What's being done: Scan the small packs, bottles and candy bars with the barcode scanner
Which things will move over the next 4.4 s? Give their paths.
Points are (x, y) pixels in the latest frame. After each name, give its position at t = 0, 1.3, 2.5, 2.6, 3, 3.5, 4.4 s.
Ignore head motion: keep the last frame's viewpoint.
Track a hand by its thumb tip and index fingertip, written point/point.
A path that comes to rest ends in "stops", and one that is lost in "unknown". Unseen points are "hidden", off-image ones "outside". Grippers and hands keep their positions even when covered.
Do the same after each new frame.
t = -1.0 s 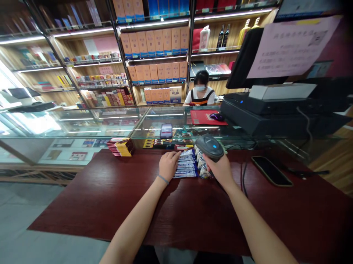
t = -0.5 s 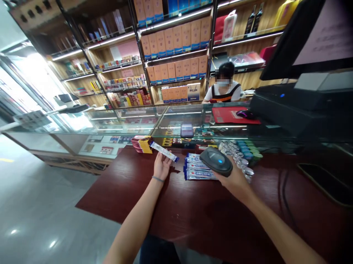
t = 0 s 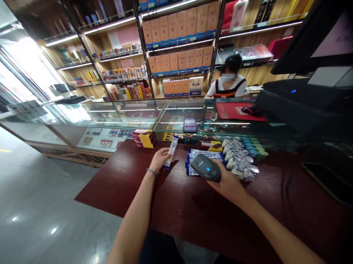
dark gray barcode scanner: (206, 168) (209, 164) (211, 164) (210, 164) (217, 157) (233, 150) (229, 154)
blue and white stick pack: (172, 151) (150, 145) (144, 150) stops
left hand: (174, 155)/(172, 150) (146, 148)/(148, 145) (146, 155)/(146, 149) (146, 155)/(146, 148) (148, 155)/(148, 146) (198, 163)/(200, 155) (194, 152)/(197, 148)
right hand: (208, 177)/(207, 162) (210, 173)/(210, 162) (210, 173)/(211, 162) (210, 173)/(211, 162) (216, 167)/(217, 155) (228, 159)/(231, 149) (224, 163)/(227, 150)

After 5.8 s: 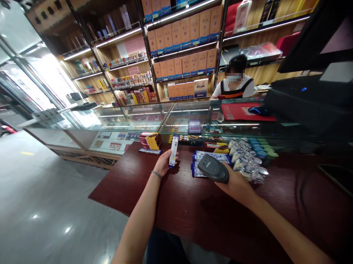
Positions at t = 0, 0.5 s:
blue and white stick pack: (174, 151) (145, 138)
left hand: (172, 150)/(175, 150) (148, 146)/(145, 142)

